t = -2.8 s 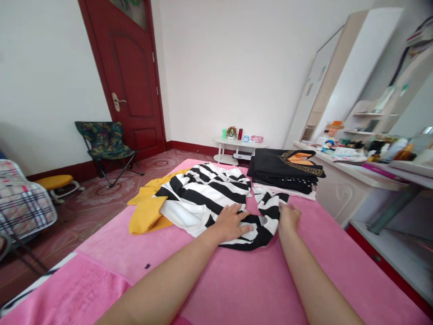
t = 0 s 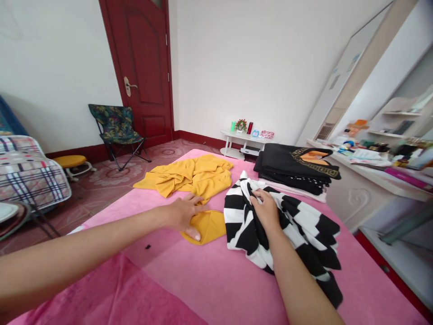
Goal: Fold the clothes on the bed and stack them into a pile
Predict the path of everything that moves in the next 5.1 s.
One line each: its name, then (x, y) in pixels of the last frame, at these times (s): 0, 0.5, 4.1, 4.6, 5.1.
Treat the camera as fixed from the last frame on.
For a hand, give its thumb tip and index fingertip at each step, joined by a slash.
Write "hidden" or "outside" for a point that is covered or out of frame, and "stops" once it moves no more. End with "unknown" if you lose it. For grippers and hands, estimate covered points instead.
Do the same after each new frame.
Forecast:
black and white striped shirt: (284, 226) (283, 225) (230, 266) (198, 296) (256, 206)
mustard yellow garment: (193, 181) hidden (173, 174) stops
right hand: (252, 197)/(252, 194) (252, 197)/(251, 194) (309, 285)/(277, 237) outside (357, 189)/(361, 192)

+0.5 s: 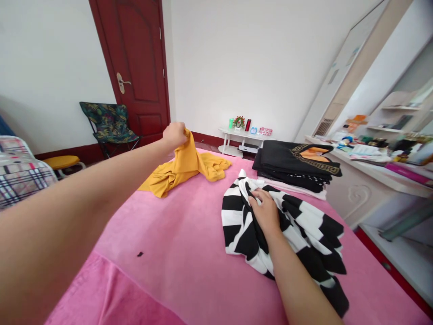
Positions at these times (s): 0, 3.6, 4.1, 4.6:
black and white striped shirt: (284, 227) (228, 280) (189, 322) (255, 207)
right hand: (251, 197)/(250, 193) (318, 302)/(279, 243) outside (364, 189)/(368, 192)

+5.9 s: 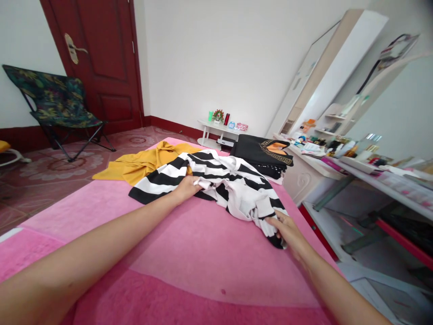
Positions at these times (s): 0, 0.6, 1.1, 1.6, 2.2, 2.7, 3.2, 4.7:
black and white striped shirt: (220, 181) (219, 197) (205, 223) (207, 216) (215, 215) (220, 213) (221, 209) (214, 226)
right hand: (266, 217)/(266, 217) (350, 254)/(342, 251) (248, 211)/(246, 212) (239, 211)/(237, 214) (239, 211)/(237, 214) (252, 181)/(253, 183) (261, 178)/(262, 180) (314, 293)/(287, 267)

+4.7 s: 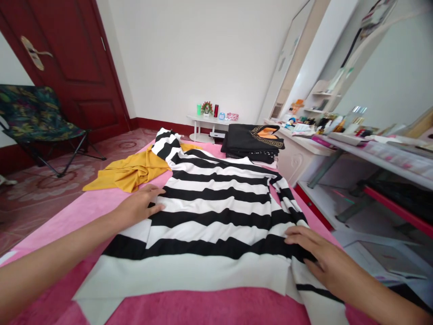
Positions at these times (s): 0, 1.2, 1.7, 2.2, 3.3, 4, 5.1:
black and white striped shirt: (213, 217) (209, 221) (214, 205) (214, 202) (213, 200) (223, 206) (204, 203)
left hand: (165, 205)/(166, 191) (141, 214)/(142, 216) (200, 171)/(205, 168) (202, 165)/(202, 161) (206, 156)/(204, 150) (219, 168)/(216, 163) (160, 143)/(154, 141)
right hand: (311, 262)/(285, 243) (280, 255)/(282, 260) (234, 181)/(233, 178) (235, 169)/(235, 169) (225, 162)/(228, 153) (244, 171)/(248, 167) (229, 177)/(232, 172)

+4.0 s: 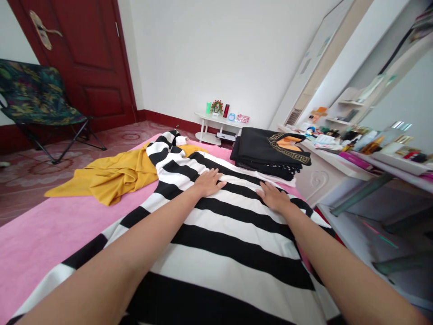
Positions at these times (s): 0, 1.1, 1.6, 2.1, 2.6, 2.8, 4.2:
black and white striped shirt: (227, 233) (204, 227) (206, 226) (205, 224) (210, 246) (214, 255) (205, 274)
left hand: (226, 181)/(223, 173) (155, 143)/(148, 140) (166, 141)/(158, 137) (152, 130)/(147, 121) (195, 215)/(204, 192) (192, 216)/(198, 195) (100, 309)/(80, 298)
right hand: (258, 188)/(261, 182) (238, 195)/(242, 187) (238, 195)/(242, 187) (238, 195)/(241, 188) (293, 197)/(279, 188) unknown

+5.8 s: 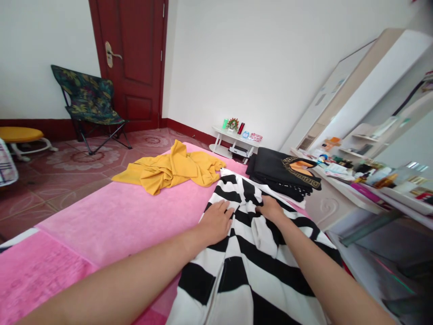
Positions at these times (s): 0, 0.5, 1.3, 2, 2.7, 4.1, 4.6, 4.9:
black and white striped shirt: (249, 246) (246, 230) (247, 227) (246, 241) (263, 261) (264, 256) (263, 260) (267, 275)
left hand: (233, 220)/(235, 209) (233, 218)/(235, 206) (233, 216)/(234, 203) (232, 218)/(234, 205) (233, 222)/(236, 210) (241, 222)/(239, 206) (241, 223)/(239, 207) (229, 194)/(232, 190)
right hand: (259, 207)/(259, 202) (242, 177)/(241, 171) (234, 175)/(236, 172) (221, 182)/(218, 173) outside/(216, 308) (308, 196)/(311, 199) (300, 208)/(300, 205) (267, 186)/(264, 181)

